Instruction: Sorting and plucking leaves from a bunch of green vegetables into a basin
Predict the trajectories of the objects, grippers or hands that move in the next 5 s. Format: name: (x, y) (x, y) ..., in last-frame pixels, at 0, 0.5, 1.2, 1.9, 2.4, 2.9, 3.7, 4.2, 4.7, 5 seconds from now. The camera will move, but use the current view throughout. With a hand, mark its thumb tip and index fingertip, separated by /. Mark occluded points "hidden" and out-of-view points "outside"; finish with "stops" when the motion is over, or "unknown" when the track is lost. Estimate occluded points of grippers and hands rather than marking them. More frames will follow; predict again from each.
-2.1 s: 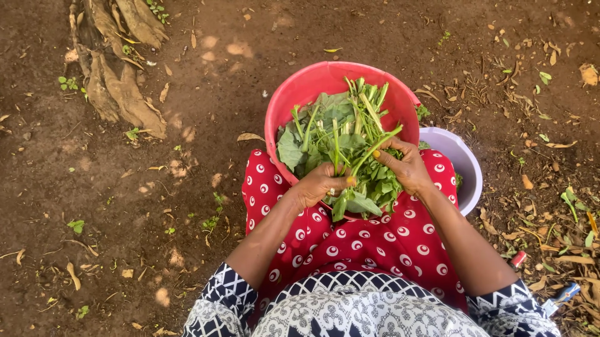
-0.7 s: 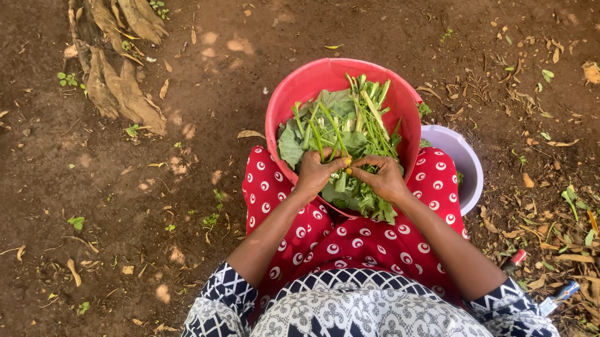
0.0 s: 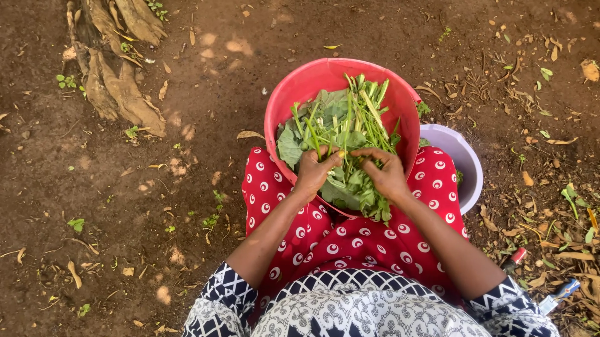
bunch of plucked green leaves: (371, 195) (477, 130) (475, 179) (452, 160) (452, 160) hidden hidden hidden hidden hidden
thin green vegetable stalk: (317, 142) (330, 140) hidden hidden hidden hidden hidden hidden hidden hidden
leafy green vegetable sprig: hidden hidden hidden hidden (363, 156) (355, 159) (340, 153) stops
left hand: (342, 153)/(342, 149) (351, 154)/(340, 147) (353, 172)/(350, 153) (340, 181)/(343, 171) (338, 178)/(339, 167) (351, 180)/(353, 173) (342, 166)/(342, 166) (345, 172)/(344, 169) (335, 173)/(337, 163) (335, 176)/(341, 169)
right hand: (359, 164)/(351, 156) (504, 111)/(499, 106) (502, 158)/(512, 176) (476, 135)/(489, 127) (366, 163)/(371, 156) (360, 169)/(363, 158) (346, 176)/(352, 173) (361, 170)/(351, 169) (354, 174)/(343, 170) (351, 173)/(348, 169)

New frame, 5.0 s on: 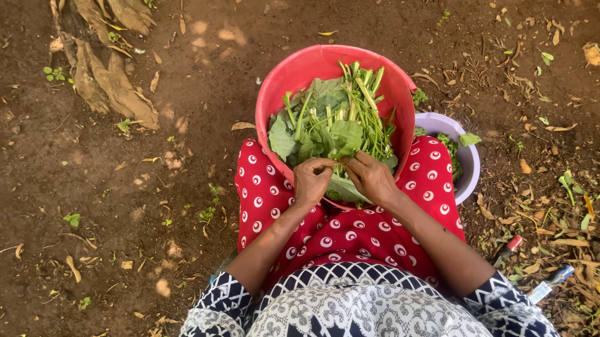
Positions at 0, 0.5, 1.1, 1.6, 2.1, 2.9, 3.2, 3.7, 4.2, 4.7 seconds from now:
leafy green vegetable sprig: (336, 147) (337, 149) (335, 147) (334, 150) (335, 150) (333, 148) (327, 143) (333, 135) (329, 150) (333, 154)
left hand: (330, 169)/(336, 161) (329, 169)/(336, 167) (327, 166)/(335, 166) (326, 172)/(335, 170) (327, 174)/(338, 173) (325, 165)/(336, 163) (300, 140)/(300, 127) (327, 132)/(323, 126) (330, 165)/(329, 159) (342, 167)/(339, 152)
right hand: (346, 165)/(343, 161) (346, 174)/(346, 173) (361, 157)/(348, 150) (357, 163)/(359, 163) (359, 164)/(359, 168) (366, 160)/(361, 163) (371, 154)/(359, 147) (371, 160)/(361, 151) (351, 162)/(354, 159) (349, 169)/(350, 171)

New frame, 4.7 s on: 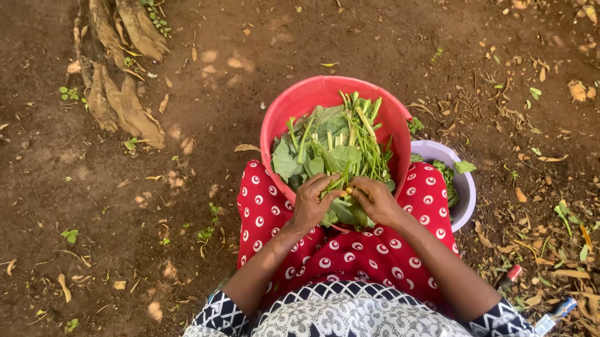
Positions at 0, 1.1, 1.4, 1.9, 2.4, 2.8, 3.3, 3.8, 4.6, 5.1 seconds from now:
leafy green vegetable sprig: (334, 176) (315, 170) (330, 174) (320, 172) (318, 171) (318, 170) (313, 166) (303, 161) (309, 165) (309, 164)
small handful of green leaves: (361, 213) (351, 217) (345, 218) (351, 212) (347, 215) (352, 217) (349, 215) (355, 208) (358, 209) (360, 202)
left hand: (342, 189)/(340, 174) (313, 164)/(320, 159) (338, 180)/(337, 174) (336, 177)/(333, 174) (331, 172)/(327, 171) (334, 173)/(328, 174) (331, 171)/(327, 174) (318, 165)/(314, 169) (328, 169)/(322, 174) (328, 168)/(322, 171)
right hand: (349, 191)/(350, 193) (343, 194)/(339, 184) (342, 190)/(341, 188) (357, 179)/(345, 180) (342, 193)/(340, 190) (340, 197)/(335, 195) (343, 190)/(347, 198) (358, 186)/(350, 184) (350, 187)/(346, 185) (356, 174)/(349, 174)

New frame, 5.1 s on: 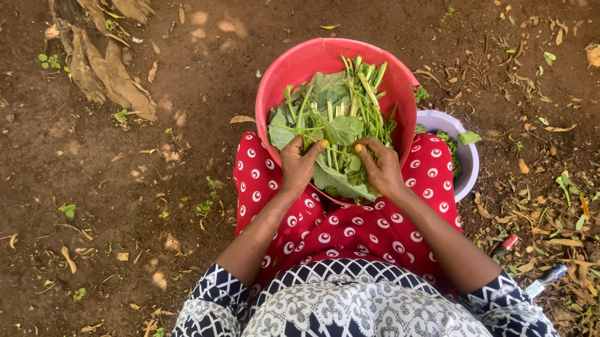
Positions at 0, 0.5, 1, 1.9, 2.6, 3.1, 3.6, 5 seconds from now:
leafy green vegetable sprig: (307, 136) (305, 134) (293, 134) (280, 136) (312, 139) (313, 145) (321, 151) (322, 153)
small handful of green leaves: (362, 176) (356, 184) (350, 188) (362, 168) (356, 171) (371, 186) (361, 185) (360, 188)
left hand: (328, 140)/(321, 143) (317, 137)/(315, 144) (292, 132)/(299, 132) (280, 131)/(291, 130) (304, 129)/(319, 133) (331, 145)/(331, 140) (339, 151)/(334, 146) (335, 148)/(331, 151)
right hand: (358, 146)/(350, 146) (344, 164)/(342, 165) (345, 174)/(325, 165) (341, 151)/(340, 147) (341, 152)/(338, 148) (352, 162)/(349, 159) (342, 168)/(342, 160) (349, 166)/(345, 165)

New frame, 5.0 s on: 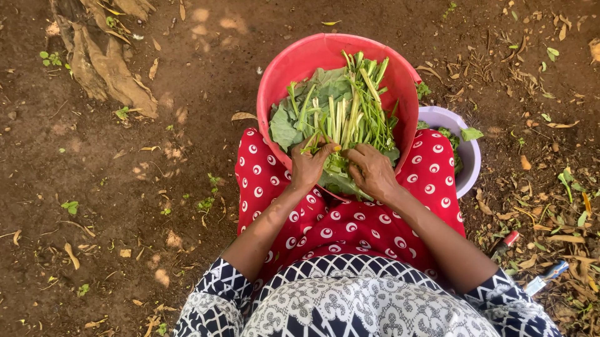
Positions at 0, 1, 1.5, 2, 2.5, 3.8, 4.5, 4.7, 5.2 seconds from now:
leafy green vegetable sprig: (323, 147) (311, 142) (300, 138) (360, 130) hidden hidden hidden hidden hidden
small handful of green leaves: (362, 182) (369, 186) (420, 138) (444, 138) (443, 137) (383, 159) (369, 160) (371, 162) (373, 166)
slender green stem with leaves: hidden hidden hidden hidden hidden (346, 119) (331, 142) (334, 141) (342, 148)
left hand: (337, 142)/(332, 145) (311, 128)/(317, 135) (293, 120)/(301, 131) (372, 125)/(364, 118) (390, 129)/(374, 107) (357, 124)/(327, 120) (333, 142)/(334, 133) (336, 142)/(336, 134) (344, 145)/(347, 135)
right hand: (351, 160)/(346, 160) (342, 166)/(336, 167) (414, 116)/(415, 100) (456, 103)/(463, 95) (446, 103)/(452, 94) (379, 133)/(382, 125) (354, 154)/(353, 144) (365, 142)/(364, 138) (360, 145)/(358, 142)

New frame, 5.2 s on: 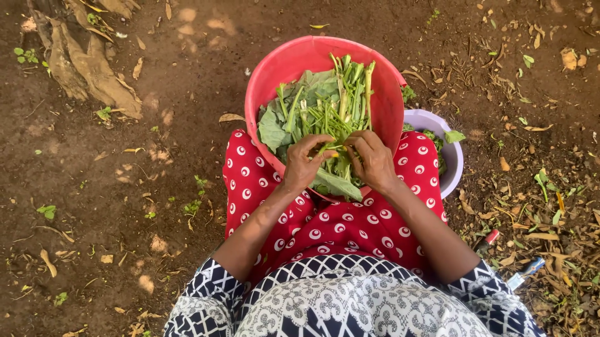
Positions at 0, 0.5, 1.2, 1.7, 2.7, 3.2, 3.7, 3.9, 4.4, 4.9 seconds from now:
small handful of green leaves: (358, 167) (360, 164) (356, 168) (358, 168) (352, 170) (354, 172) (367, 158) (359, 163) (353, 169) (351, 170)
slender green stem with leaves: (328, 148) (320, 140) (329, 146) (329, 149) (330, 154) (329, 152) (307, 131) (310, 133) (311, 132) (313, 137)
left hand: (330, 145)/(332, 135) (322, 138)/(327, 132) (329, 144)/(335, 139) (338, 151)/(333, 148) (340, 155)/(333, 150) (337, 152)/(333, 149) (313, 130)/(313, 126) (311, 129)/(312, 124) (326, 142)/(325, 138) (324, 142)/(324, 140)
right hand: (346, 146)/(344, 143) (358, 145)/(352, 152) (340, 150)/(340, 145) (355, 146)/(348, 150) (334, 155)/(338, 153) (340, 159)/(337, 156) (364, 133)/(354, 125) (342, 154)/(342, 138) (335, 154)/(334, 151) (333, 157)/(335, 152)

